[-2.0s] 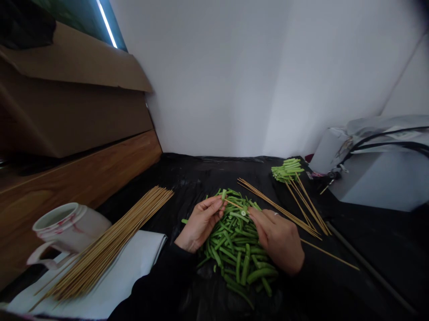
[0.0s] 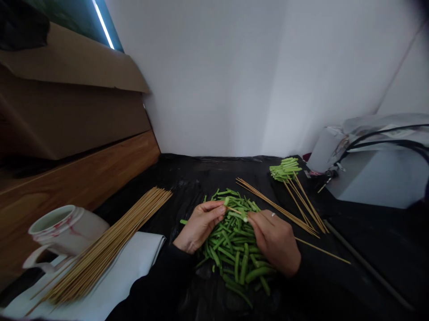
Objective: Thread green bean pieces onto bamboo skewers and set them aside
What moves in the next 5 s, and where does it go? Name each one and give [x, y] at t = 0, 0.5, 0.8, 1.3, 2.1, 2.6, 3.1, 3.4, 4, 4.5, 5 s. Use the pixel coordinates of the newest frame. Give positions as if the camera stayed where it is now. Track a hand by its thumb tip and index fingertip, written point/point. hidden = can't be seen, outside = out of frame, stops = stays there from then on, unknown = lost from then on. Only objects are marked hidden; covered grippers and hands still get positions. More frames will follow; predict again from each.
bamboo skewer: [296, 238] [296, 243] [295, 247] [296, 242] [301, 239] [301, 239] [296, 243] stops
green bean piece: [244, 217] [241, 217] [239, 219] [242, 214] [249, 206] [248, 207] [242, 213] [241, 214] stops
green bean piece: [227, 202] [234, 208] [236, 211] [237, 212] [245, 203] [244, 205] [238, 210] [237, 212] stops
green bean piece: [184, 222] [184, 222] [184, 222] [184, 222] [190, 226] [193, 219] [216, 200] [219, 201] [220, 202] [219, 203] [223, 204]
left hand: [226, 209]/[226, 204] [234, 216]/[232, 212] [236, 217]/[233, 213] [233, 213]/[233, 209] [186, 225]/[194, 220] [192, 219]/[192, 219] [218, 202]/[219, 200] [221, 205]/[221, 201] [219, 203]/[223, 201] [220, 204]/[222, 200] [222, 207]/[224, 203]
right hand: [254, 220]/[248, 224] [250, 220]/[246, 224] [248, 221]/[244, 227] [251, 219]/[246, 221] [256, 212]/[252, 212] [254, 214]/[250, 212] [250, 220]/[244, 218] [249, 221]/[243, 219] [250, 221]/[243, 219] [251, 221]/[244, 219] [252, 223]/[246, 227]

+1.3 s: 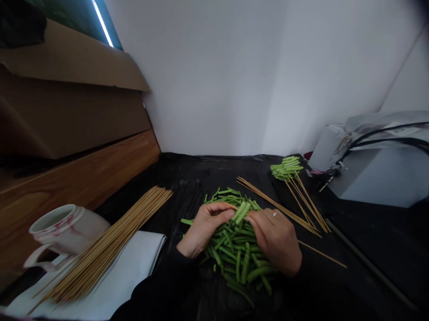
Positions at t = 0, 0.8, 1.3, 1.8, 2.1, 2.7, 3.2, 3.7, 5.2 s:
green bean piece: [243, 213] [251, 205] [249, 206] [243, 212] [242, 212] [243, 213] [243, 213] [241, 215] [240, 216]
green bean piece: [239, 211] [247, 202] [245, 204] [239, 209] [238, 211] [238, 211] [239, 211] [237, 214] [235, 215]
green bean piece: [186, 221] [190, 225] [194, 218] [217, 199] [220, 200] [221, 201] [220, 201] [224, 203] [231, 220]
left hand: [234, 212]/[234, 208] [187, 224]/[195, 219] [193, 218]/[193, 218] [219, 201]/[220, 199] [222, 204]/[222, 199] [220, 202]/[224, 200] [221, 203]/[223, 199] [223, 206]/[225, 202] [236, 214]/[235, 214]
right hand: [252, 218]/[247, 220] [257, 211]/[253, 211] [256, 213]/[252, 211] [252, 219]/[246, 217] [251, 220]/[244, 218] [252, 220]/[245, 218] [252, 220]/[245, 218] [253, 222]/[247, 226] [248, 223]/[244, 229]

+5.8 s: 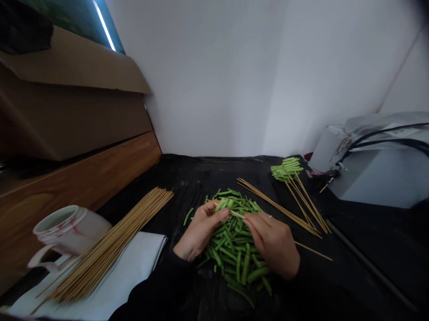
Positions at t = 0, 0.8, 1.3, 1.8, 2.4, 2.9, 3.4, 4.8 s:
bamboo skewer: [295, 242] [292, 251] [295, 247] [294, 246] [297, 247] [297, 249] [296, 247] [299, 219]
green bean piece: [230, 204] [236, 220] [237, 218] [236, 218] [239, 215] [239, 217] [238, 217] [274, 202]
green bean piece: [225, 204] [219, 212] [224, 206] [230, 209] [235, 213] [235, 214] [234, 215] [268, 198]
green bean piece: [220, 206] [215, 211] [220, 205] [218, 208] [222, 205] [231, 206] [231, 208] [264, 194]
left hand: [229, 210]/[227, 211] [238, 226]/[233, 219] [229, 210]/[230, 210] [234, 217]/[234, 215] [224, 203]/[228, 208] [230, 209]/[232, 213] [232, 209]/[232, 219] [254, 277]/[267, 258]
right hand: [248, 222]/[242, 220] [245, 228]/[240, 233] [248, 224]/[243, 228] [247, 225]/[242, 228] [250, 222]/[244, 225] [249, 223]/[244, 228] [249, 223]/[244, 228] [274, 203]/[269, 202]

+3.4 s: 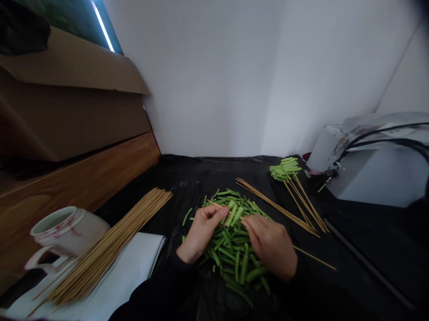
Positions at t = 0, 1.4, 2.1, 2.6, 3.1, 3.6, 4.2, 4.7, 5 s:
bamboo skewer: [294, 246] [296, 219] [294, 219] [288, 221] [277, 223] [279, 224] [281, 225] [281, 229] [281, 230]
green bean piece: [237, 217] [272, 202] [270, 203] [257, 204] [248, 210] [246, 212] [246, 211] [245, 214] [245, 214]
green bean piece: [232, 215] [266, 198] [264, 199] [252, 202] [243, 210] [241, 210] [241, 209] [240, 212] [240, 213]
green bean piece: [229, 208] [262, 194] [260, 196] [247, 199] [237, 208] [236, 209] stops
green bean piece: hidden hidden [238, 217] [220, 201] [211, 197] [212, 198] [214, 198] stops
left hand: [230, 209]/[230, 219] [252, 277]/[265, 257] [237, 229]/[246, 225] [222, 206]/[221, 202] [212, 200]/[212, 192] [213, 201]/[215, 193] [214, 201]/[215, 197] [216, 203]/[218, 200] [217, 203]/[219, 202]
right hand: [247, 223]/[242, 228] [272, 203]/[267, 201] [270, 204]/[265, 202] [260, 207]/[260, 209] [253, 213]/[249, 217] [252, 215]/[248, 217] [252, 215]/[249, 219] [251, 219]/[248, 224] [251, 219]/[249, 225]

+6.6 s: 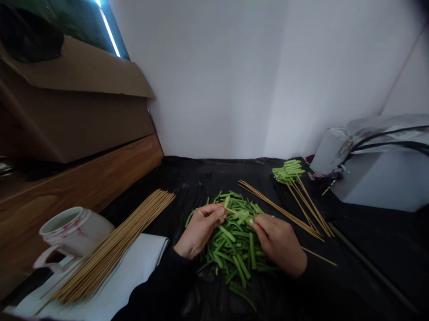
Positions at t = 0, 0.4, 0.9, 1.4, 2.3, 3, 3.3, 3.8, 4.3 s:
green bean piece: [249, 220] [245, 220] [255, 209] [254, 210] [250, 213] [252, 211] [249, 215] stops
green bean piece: [243, 217] [239, 220] [249, 207] [247, 207] [245, 211] [246, 209] [243, 214] stops
green bean piece: [239, 215] [234, 218] [245, 204] [243, 206] [240, 209] [241, 207] [239, 211] stops
green bean piece: [227, 202] [231, 210] [241, 200] [239, 202] [236, 206] [237, 204] [235, 208] stops
left hand: [228, 211]/[229, 210] [235, 218]/[232, 218] [223, 213]/[227, 210] [220, 207]/[221, 204] [224, 215]/[225, 206] [221, 211]/[221, 208] [220, 206]/[221, 200] [218, 204]/[219, 199] [216, 204]/[216, 197]
right hand: [253, 224]/[251, 232] [250, 226]/[247, 233] [259, 214]/[256, 218] [257, 217]/[254, 220] [255, 220]/[251, 222] [256, 219]/[252, 220] [254, 221]/[249, 224] stops

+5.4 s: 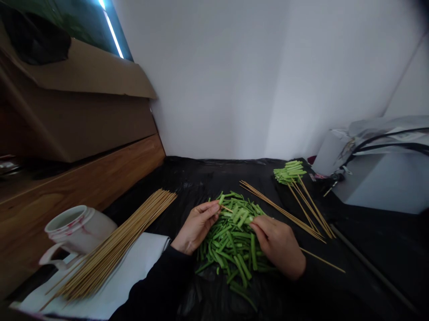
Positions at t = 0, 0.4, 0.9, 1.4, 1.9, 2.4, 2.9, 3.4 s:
bamboo skewer: [284, 239] [281, 238] [280, 238] [278, 242] [282, 221] [281, 221] [283, 223] [280, 239]
green bean piece: [249, 219] [248, 219] [248, 222] [246, 220] [264, 204] [261, 205] [264, 205] [247, 219]
green bean piece: [243, 217] [242, 218] [242, 219] [240, 219] [258, 201] [255, 202] [258, 202] [242, 217]
green bean piece: [239, 215] [238, 215] [237, 217] [236, 217] [254, 197] [251, 199] [253, 197] [237, 215]
green bean piece: [235, 212] [234, 213] [233, 214] [232, 212] [251, 194] [248, 196] [250, 194] [233, 212]
green bean piece: [221, 200] [222, 201] [228, 205] [230, 207] [248, 191] [245, 193] [247, 191] [229, 210]
green bean piece: hidden hidden hidden hidden hidden hidden [227, 204] [218, 197]
left hand: [221, 207]/[220, 203] [221, 208]/[220, 204] [227, 212]/[227, 211] [231, 213]/[232, 213] [238, 229]/[244, 229] [248, 248]/[259, 250] [229, 211]/[228, 202] [221, 207]/[219, 197]
right hand: [253, 224]/[251, 231] [253, 224]/[252, 232] [252, 225]/[252, 233] [251, 226]/[249, 233] [265, 210]/[263, 215] [264, 210]/[261, 216] [265, 210]/[261, 215] [251, 224]/[248, 229]

